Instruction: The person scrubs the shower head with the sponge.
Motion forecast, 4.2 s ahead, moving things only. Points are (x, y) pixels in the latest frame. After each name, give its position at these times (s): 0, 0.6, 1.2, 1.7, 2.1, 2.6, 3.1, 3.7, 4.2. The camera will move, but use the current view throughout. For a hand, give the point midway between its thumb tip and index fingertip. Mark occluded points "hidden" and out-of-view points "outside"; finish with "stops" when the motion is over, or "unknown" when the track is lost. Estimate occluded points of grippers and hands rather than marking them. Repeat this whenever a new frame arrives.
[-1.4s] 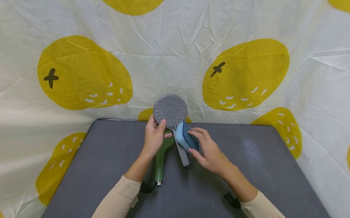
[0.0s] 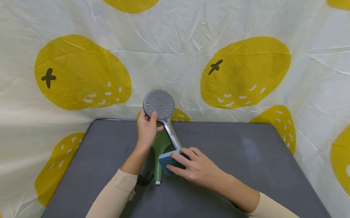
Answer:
silver shower head: (166, 119) (166, 120) (168, 124) (168, 129) (165, 131) (160, 123) (168, 129) (176, 130) (174, 126)
blue sponge: (171, 161) (189, 152) (198, 147) (201, 147) (201, 147) (198, 145) (198, 144) (194, 130) (188, 126)
left hand: (157, 109) (158, 111) (162, 112) (168, 122) (166, 121) (165, 121) (171, 122) (174, 124) (176, 125)
right hand: (177, 168) (194, 156) (204, 150) (208, 150) (208, 150) (205, 148) (205, 146) (200, 132) (192, 130)

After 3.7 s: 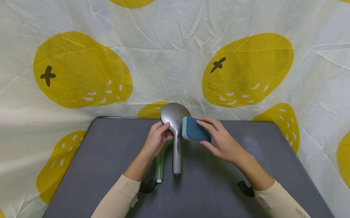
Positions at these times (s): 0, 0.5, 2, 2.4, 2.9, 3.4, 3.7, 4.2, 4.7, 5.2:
silver shower head: (177, 130) (175, 126) (173, 124) (175, 123) (175, 121) (169, 116) (173, 118) (173, 123) stops
blue sponge: (196, 130) (189, 125) (182, 157) (186, 145) (188, 127) (197, 146) (195, 143) (177, 161) (188, 159) (191, 158)
left hand: (175, 124) (177, 124) (172, 118) (169, 116) (169, 114) (161, 109) (165, 110) (168, 115) (165, 114) (165, 114)
right hand: (202, 132) (194, 130) (190, 160) (192, 150) (194, 131) (202, 150) (200, 149) (184, 164) (198, 162) (197, 163)

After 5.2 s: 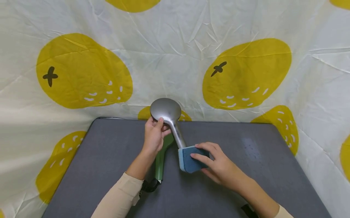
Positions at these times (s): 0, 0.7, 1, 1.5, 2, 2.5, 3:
silver shower head: (172, 124) (173, 124) (176, 126) (179, 135) (185, 141) (192, 146) (196, 148)
blue sponge: (192, 159) (199, 162) (209, 156) (218, 144) (222, 140) stops
left hand: (165, 116) (165, 116) (169, 119) (175, 127) (182, 133) (190, 138) (194, 140)
right hand: (198, 164) (206, 167) (216, 162) (224, 150) (228, 145) stops

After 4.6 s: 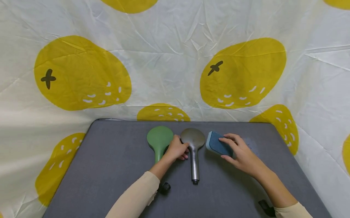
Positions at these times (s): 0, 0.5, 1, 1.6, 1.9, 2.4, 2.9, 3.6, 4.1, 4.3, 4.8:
silver shower head: (194, 149) (194, 158) stops
green shower head: (159, 149) (159, 149) (159, 149) (159, 149) (159, 149) (161, 150) (159, 150) (161, 149) (166, 144) (170, 142) (177, 136)
blue sponge: (219, 144) (213, 142) (205, 145) (198, 146) (198, 146) (200, 147) (201, 146) (201, 144) (201, 142) (201, 140) (192, 136)
left hand: (188, 140) (178, 138) (159, 144) (157, 153) (159, 153) (161, 153) (163, 154) (165, 154) (170, 148) (174, 146) (185, 141)
right hand: (224, 149) (219, 147) (210, 150) (203, 151) (203, 151) (205, 152) (205, 151) (206, 149) (205, 147) (205, 145) (197, 143)

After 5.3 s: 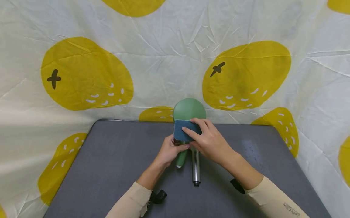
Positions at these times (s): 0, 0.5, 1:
green shower head: (188, 116) (188, 130) (189, 133)
blue sponge: (186, 131) (192, 109) (195, 98)
right hand: (190, 137) (195, 115) (197, 105)

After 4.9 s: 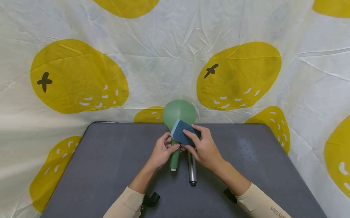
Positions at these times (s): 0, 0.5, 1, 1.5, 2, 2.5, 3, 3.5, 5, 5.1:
green shower head: (173, 124) (176, 129) (178, 130) (175, 128) (170, 126) (173, 133) (177, 133) (180, 134) (180, 138) (180, 137)
blue sponge: (184, 133) (189, 117) (198, 102) (190, 117) (182, 133) (193, 115) (196, 109) (190, 114) (186, 112) (185, 116)
left hand: (183, 140) (182, 139) (182, 141) (181, 137) (177, 135) (181, 143) (180, 146) (187, 147) stops
right hand: (189, 139) (192, 123) (201, 105) (195, 123) (188, 138) (200, 120) (201, 114) (196, 121) (190, 117) (188, 121)

